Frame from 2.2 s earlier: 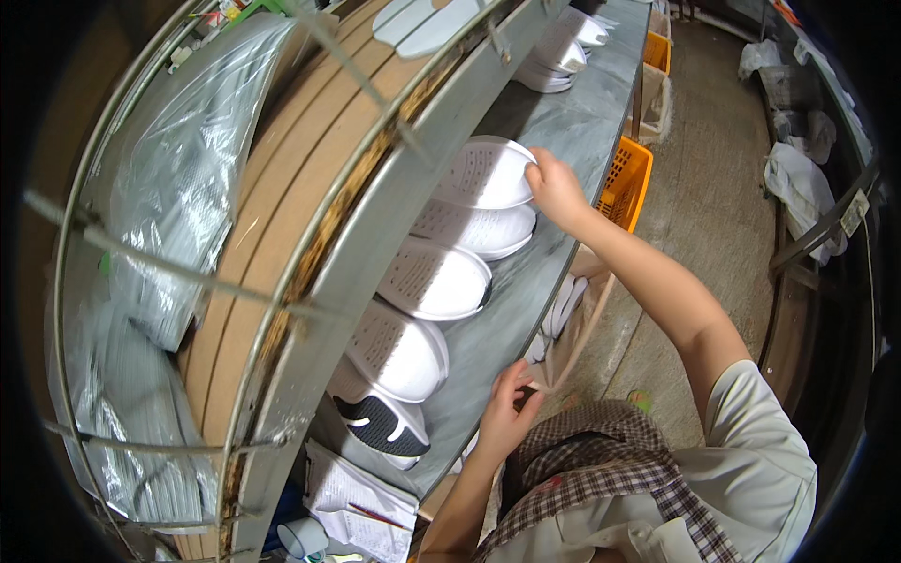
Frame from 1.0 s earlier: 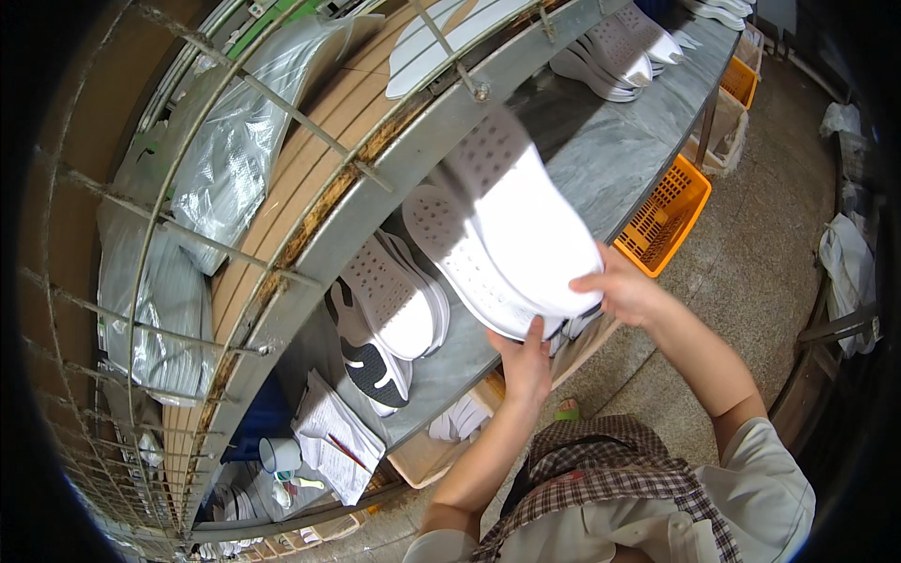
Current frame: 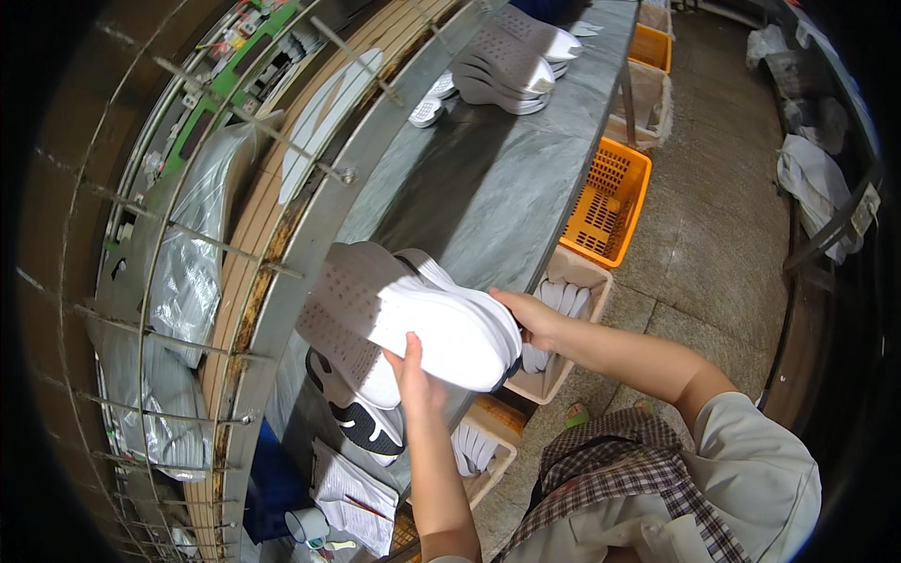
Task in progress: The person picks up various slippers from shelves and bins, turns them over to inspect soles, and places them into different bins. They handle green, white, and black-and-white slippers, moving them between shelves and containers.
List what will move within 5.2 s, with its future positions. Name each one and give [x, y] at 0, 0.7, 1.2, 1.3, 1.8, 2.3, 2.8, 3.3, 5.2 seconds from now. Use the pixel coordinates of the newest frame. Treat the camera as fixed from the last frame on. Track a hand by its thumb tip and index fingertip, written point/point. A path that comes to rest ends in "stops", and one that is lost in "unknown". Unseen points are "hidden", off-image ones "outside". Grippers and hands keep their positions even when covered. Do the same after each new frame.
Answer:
stack of white slipper soles with black tread: [420, 318] [530, 317] [560, 329] [552, 340] [522, 395] [504, 443] [535, 512] [545, 540] [465, 456]
small stack of white slipper soles: [352, 359] [352, 359] [352, 359] [352, 359] [352, 359] [352, 359] [352, 359] [352, 359] [384, 366]
small stack of black-and-white slipper soles: [359, 415] [359, 415] [359, 415] [359, 415] [359, 415] [359, 415] [359, 415] [359, 415] [369, 392]
left hand: [411, 332]/[390, 321] [537, 348]/[567, 328] [583, 382]/[613, 352] [578, 391]/[599, 361] unknown
right hand: [492, 287]/[474, 304] [650, 308]/[612, 324] [704, 329]/[657, 329] [696, 349]/[659, 327] [664, 452]/[638, 368] [583, 505]/[590, 423] [548, 521]/[533, 505] [537, 539]/[543, 527] [455, 367]/[453, 357]

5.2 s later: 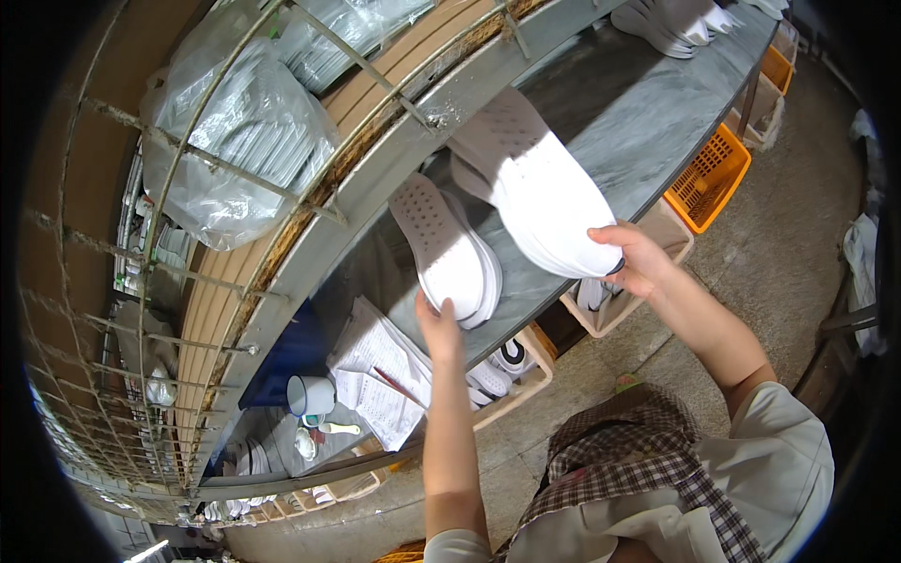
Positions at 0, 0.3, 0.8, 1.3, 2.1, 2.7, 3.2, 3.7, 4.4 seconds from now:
small stack of white slipper soles: [535, 190] [472, 240] [436, 261] [411, 291] [439, 389] [423, 478] [448, 510] outside outside
small stack of black-and-white slipper soles: [448, 253] [457, 272] [487, 240] [478, 265] [529, 327] [517, 428] [510, 432] [442, 505] outside
left hand: [443, 302]/[426, 289] [457, 312]/[442, 311] [445, 270]/[420, 252] [402, 301]/[426, 282] [445, 377]/[468, 347] [441, 469]/[463, 433] [460, 510]/[448, 473] outside/[446, 546] outside
right hand: [591, 228]/[576, 227] [526, 277]/[517, 254] [509, 230]/[511, 243] [491, 229]/[484, 245] [562, 399]/[575, 341] [527, 511]/[562, 447] [555, 507]/[561, 440] [508, 545]/[489, 497] outside

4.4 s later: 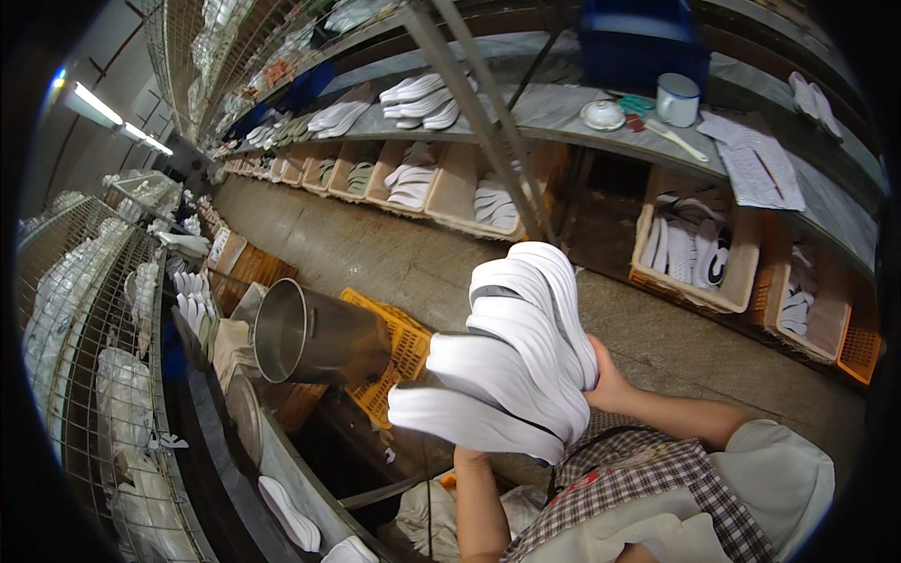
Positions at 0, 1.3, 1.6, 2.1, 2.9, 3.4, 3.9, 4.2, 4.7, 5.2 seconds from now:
small stack of white slipper soles: [486, 398] [428, 277] [385, 290] [247, 310] [293, 321] [276, 318] [253, 325] [269, 268] [595, 224] [688, 215]
small stack of black-and-white slipper soles: [538, 317] [470, 260] [431, 263] [422, 263] [465, 283] [466, 286] [483, 288] [521, 286] [673, 380] [612, 292]
left hand: [496, 406]/[489, 380] [477, 327]/[472, 318] [433, 329]/[435, 319] [270, 346]/[254, 339] [307, 356]/[297, 342] [279, 355]/[277, 340] [247, 341]/[231, 350] [276, 284]/[275, 289] [573, 236]/[579, 245] [585, 308]/[590, 303]
right hand: [567, 397]/[583, 331] [502, 275]/[500, 257] [462, 290]/[465, 263] [434, 279]/[443, 252] [458, 296]/[477, 275] [462, 300]/[481, 280] [489, 307]/[509, 286] [527, 315]/[551, 302] [661, 414]/[687, 406] [610, 336]/[644, 312]

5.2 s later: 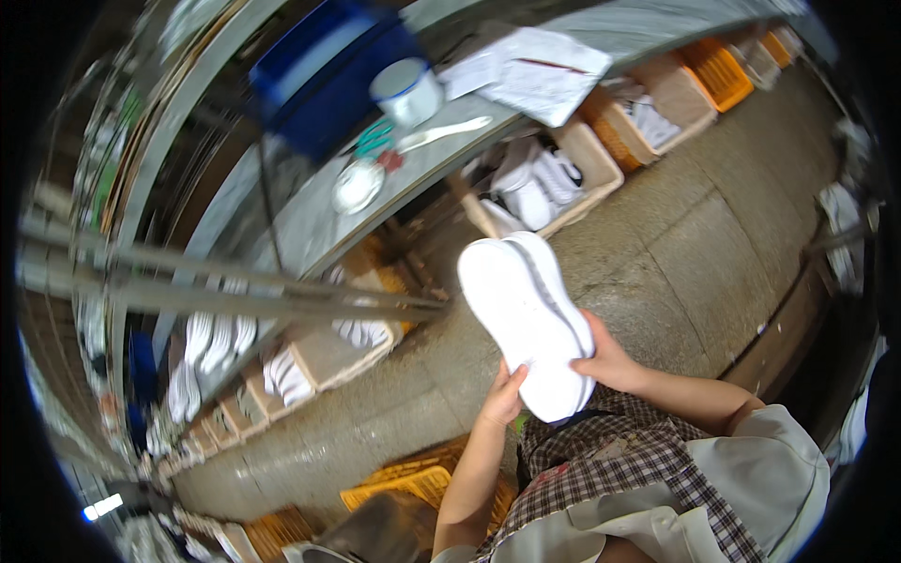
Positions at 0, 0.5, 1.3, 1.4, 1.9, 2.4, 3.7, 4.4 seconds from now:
small stack of black-and-white slipper soles: [528, 324] [345, 523] outside outside outside hidden [558, 163] hidden
left hand: [522, 363]/[517, 342] [367, 540]/[363, 524] outside outside outside outside [545, 190]/[536, 182] [511, 111]/[507, 101]
right hand: [571, 367]/[572, 310] [392, 500]/[363, 475] [450, 456]/[449, 447] [451, 455]/[450, 446] [451, 461]/[449, 453] [458, 464]/[465, 451] [684, 156]/[679, 143] [562, 84]/[535, 67]

